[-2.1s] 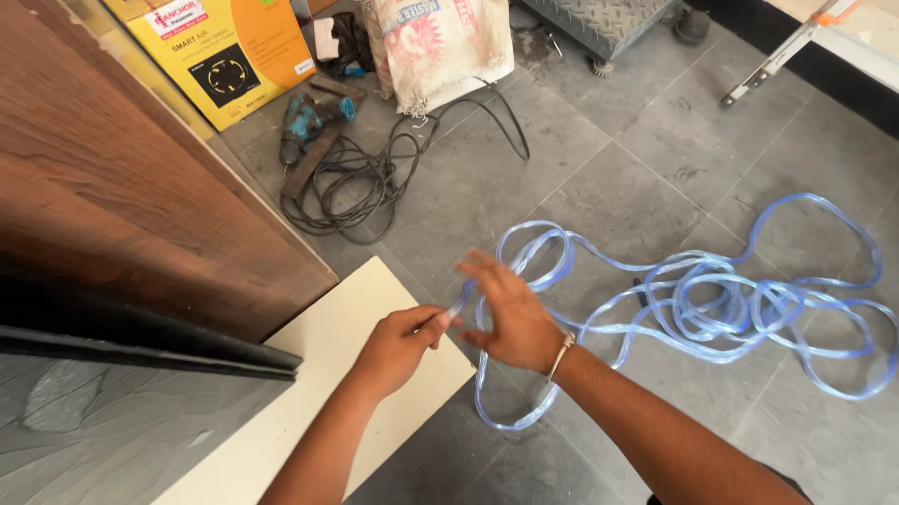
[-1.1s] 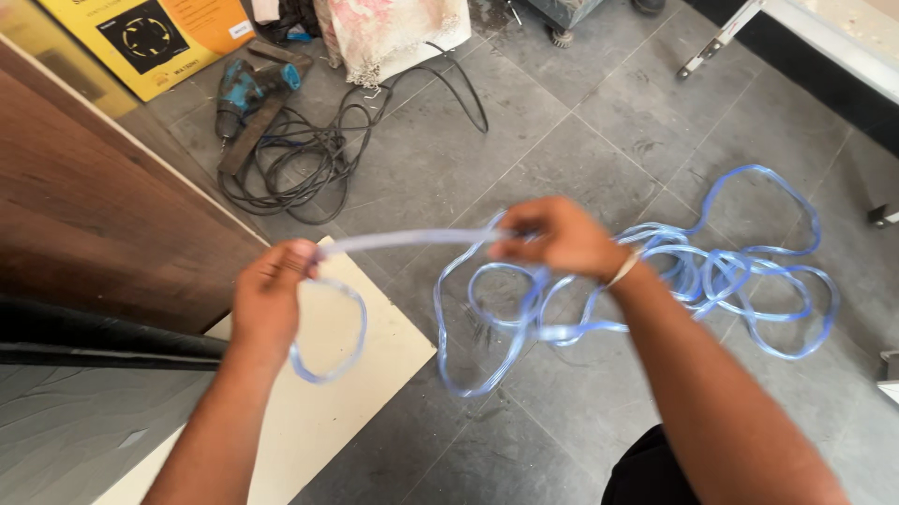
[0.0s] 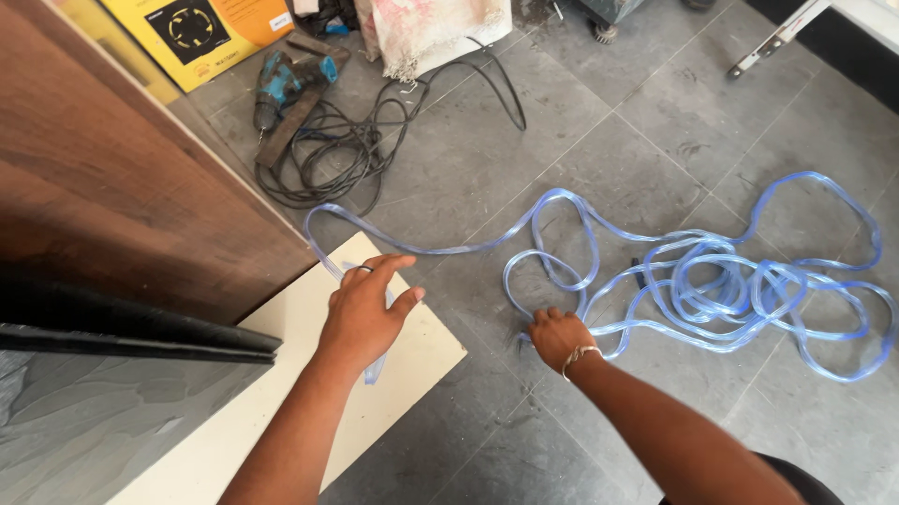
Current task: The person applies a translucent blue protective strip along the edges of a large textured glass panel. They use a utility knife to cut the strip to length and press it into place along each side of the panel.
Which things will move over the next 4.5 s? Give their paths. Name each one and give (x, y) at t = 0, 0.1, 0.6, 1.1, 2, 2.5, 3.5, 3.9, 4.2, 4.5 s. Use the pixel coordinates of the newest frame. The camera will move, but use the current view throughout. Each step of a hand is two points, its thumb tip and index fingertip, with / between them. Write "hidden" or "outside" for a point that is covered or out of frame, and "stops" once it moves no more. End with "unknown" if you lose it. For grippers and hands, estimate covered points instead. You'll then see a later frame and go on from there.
translucent blue edge strip: (681, 288) (677, 285) (713, 294) (759, 292) outside outside outside hidden hidden hidden
left hand: (421, 298)/(410, 262) (432, 307)/(421, 265) (227, 248)/(226, 246) outside unknown
right hand: (517, 342)/(524, 326) (470, 321)/(476, 307) (470, 350)/(486, 342) (396, 42)/(389, 41) outside unknown

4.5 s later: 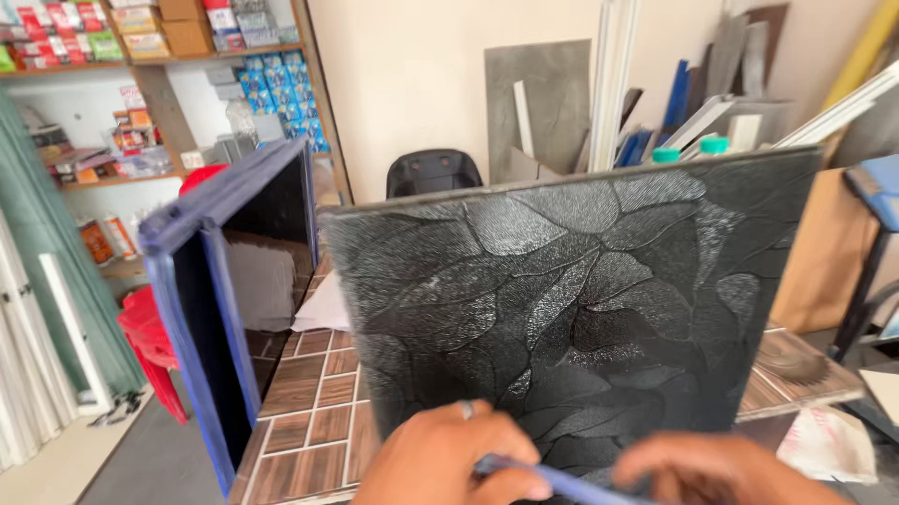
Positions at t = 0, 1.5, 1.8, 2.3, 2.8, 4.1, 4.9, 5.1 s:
translucent blue edge strip: (569, 484) (591, 280) (514, 272) (524, 282) (515, 276) (536, 301) (686, 231) (647, 249)
dark leaf-textured glass panel: (562, 337) (562, 337) (562, 337) (562, 371) (573, 374) (599, 392) (573, 389) (580, 391)
left hand: (522, 491)/(507, 475) (349, 250)/(303, 197) (334, 233)/(299, 192) (322, 234)/(295, 199) (321, 238)/(281, 194) (346, 265)/(324, 207) (409, 314)/(333, 236) (406, 324)/(327, 254)
right hand: outside/(627, 489) (443, 178)/(424, 154) (393, 186)/(378, 168) (388, 188)/(374, 171) (376, 196)/(361, 183) (385, 205)/(361, 200) (497, 197)/(489, 178) (474, 200)/(462, 178)

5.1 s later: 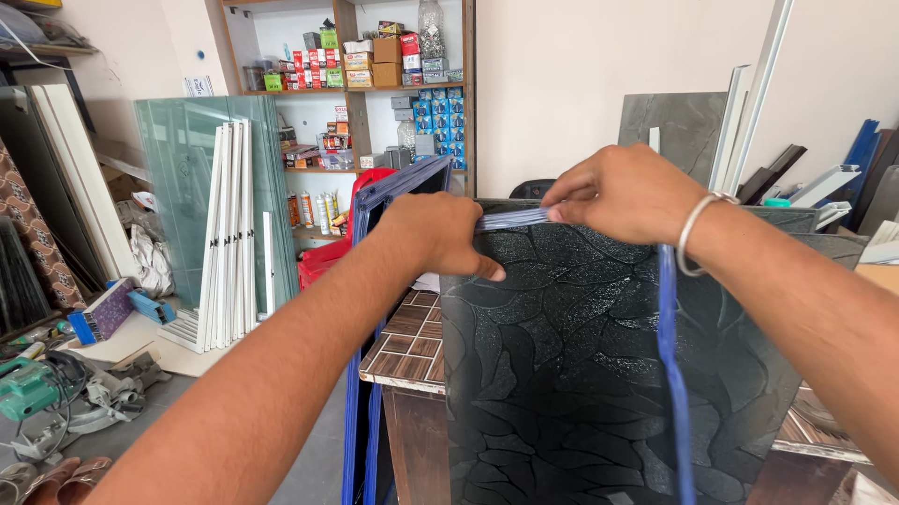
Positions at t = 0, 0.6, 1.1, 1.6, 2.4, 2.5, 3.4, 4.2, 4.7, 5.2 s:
translucent blue edge strip: (667, 274) (651, 278) (664, 220) (658, 224) (669, 229) (668, 230) (763, 227) (778, 231) (814, 242) (627, 232)
dark leaf-textured glass panel: (618, 386) (613, 383) (633, 376) (636, 391) (618, 401) (625, 407) (614, 420) (600, 423) (603, 427) (605, 431)
left hand: (495, 285)/(459, 237) (568, 277)/(526, 218) (562, 280)/(524, 240) (592, 291)/(553, 236) (587, 289)/(564, 227) (606, 285)/(581, 224) (682, 295)/(629, 237) (737, 315)/(679, 252) (798, 315)/(775, 229) (790, 293)/(769, 232)
right hand: (552, 219)/(550, 206) (542, 224)/(545, 206) (741, 218)/(731, 202) (703, 236)/(699, 225) (719, 250)/(720, 234) (714, 248)/(711, 230) (825, 229)/(838, 231) (847, 230)/(838, 223) (864, 246)/(853, 228) (858, 285)/(827, 223)

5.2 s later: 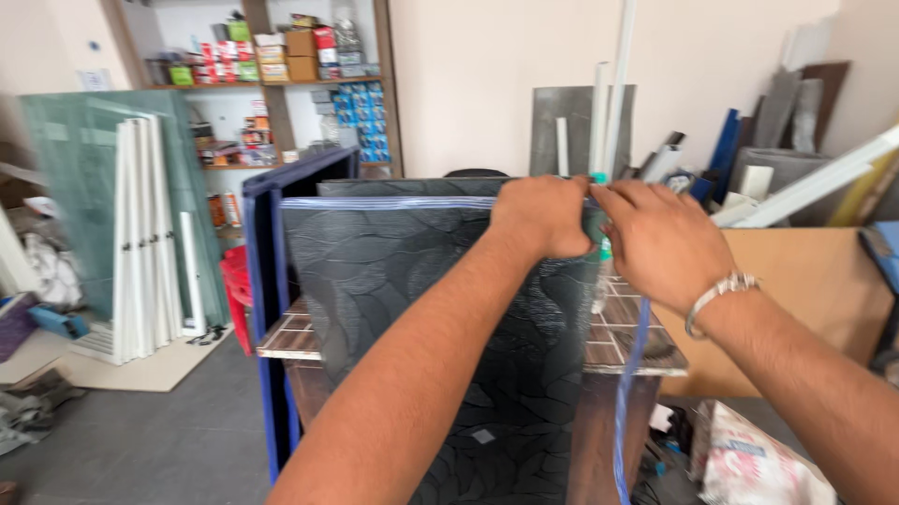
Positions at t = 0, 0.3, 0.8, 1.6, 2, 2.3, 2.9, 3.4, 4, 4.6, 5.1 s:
translucent blue edge strip: (471, 203) (536, 204) (466, 204) (428, 197) (488, 198) (468, 197) (469, 197) (471, 197) (474, 198) (503, 199) (482, 199)
dark leaf-textured glass panel: (471, 372) (456, 349) (467, 343) (461, 332) (464, 331) (458, 334) (458, 336) (454, 345) (457, 342) (466, 340) (459, 342)
left hand: (589, 244)/(579, 198) (483, 250)/(454, 200) (473, 241)/(447, 176) (333, 200)/(322, 181) (331, 200)/(317, 181) (326, 195)/(325, 186) (319, 195)/(319, 186) (305, 192)/(313, 180) (310, 195)/(310, 177) (309, 200)/(312, 183) (300, 196)/(307, 179)
right hand: (622, 232)/(601, 187) (619, 236)/(599, 185) (506, 239)/(492, 192) (468, 235)/(444, 183) (424, 233)/(398, 186) (391, 240)/(366, 186) (361, 244)/(324, 190) (361, 246)/(314, 194) (360, 247)/(334, 183) (415, 229)/(405, 191) (339, 246)/(318, 200)

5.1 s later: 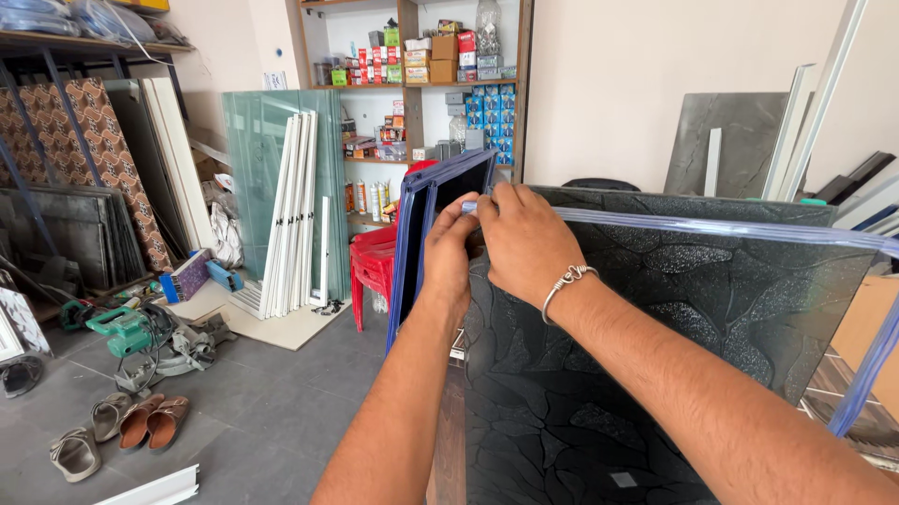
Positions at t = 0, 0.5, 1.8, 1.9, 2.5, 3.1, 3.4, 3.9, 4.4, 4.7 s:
translucent blue edge strip: (674, 224) (705, 228) (736, 229) (736, 230) (730, 228) (713, 223) (697, 220) (654, 217) (719, 223) (762, 228)
dark leaf-textured glass panel: (625, 379) (639, 382) (630, 376) (629, 376) (619, 375) (617, 372) (611, 368) (621, 370) (625, 370) (625, 384)
left hand: (474, 202)/(480, 186) (470, 195)/(482, 191) (469, 198)/(478, 191) (468, 198)/(477, 192) (465, 197)/(475, 188) (467, 197)/(476, 190) (469, 196)/(478, 190) (474, 190)/(481, 179) (472, 203)/(463, 170) (760, 195)/(761, 171)
right hand: (503, 256)/(490, 208) (561, 250)/(543, 207) outside/(882, 236) outside/(872, 234) (874, 253)/(863, 233) (836, 259)/(821, 226) (804, 247)/(781, 221) (694, 240)/(673, 212) (615, 254)/(600, 206) (584, 255)/(591, 210)

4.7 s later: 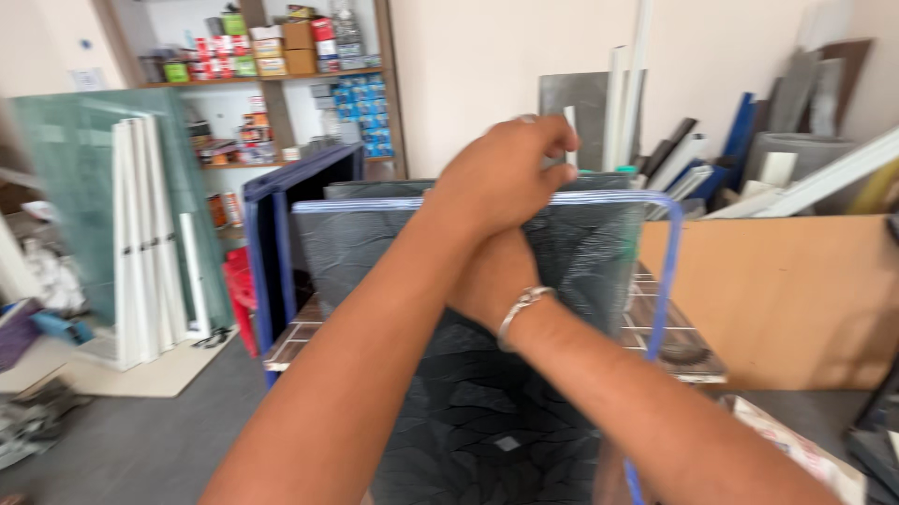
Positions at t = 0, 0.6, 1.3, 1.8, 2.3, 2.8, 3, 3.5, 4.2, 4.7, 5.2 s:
translucent blue edge strip: (576, 198) (657, 206) (651, 203) (654, 202) (488, 202) (654, 203) (651, 196) (659, 199) (661, 182) (657, 200) (649, 194)
dark leaf-textured glass panel: (485, 365) (491, 363) (489, 353) (484, 347) (491, 342) (476, 348) (480, 350) (475, 357) stops
broken saw blade piece used as knife: (681, 344) (681, 344) (737, 253) (640, 218) (655, 198) (669, 170) (664, 162) (694, 144) (690, 120) (687, 187) (668, 174)
left hand: (566, 169)/(565, 146) (625, 204)/(630, 195) (622, 207)/(627, 193) (617, 205)/(611, 194) (618, 202)/(613, 189) (628, 206)/(626, 196) (636, 206)/(634, 196) stops
right hand: (431, 245)/(431, 199) (703, 360)/(699, 316) (737, 273)/(732, 268) (636, 251)/(654, 230) (653, 218)/(672, 226) (671, 187)/(695, 219) (664, 178)/(679, 203) (706, 165)/(710, 186) (697, 137)/(682, 132) (685, 202)/(698, 212) (669, 186)/(698, 199)

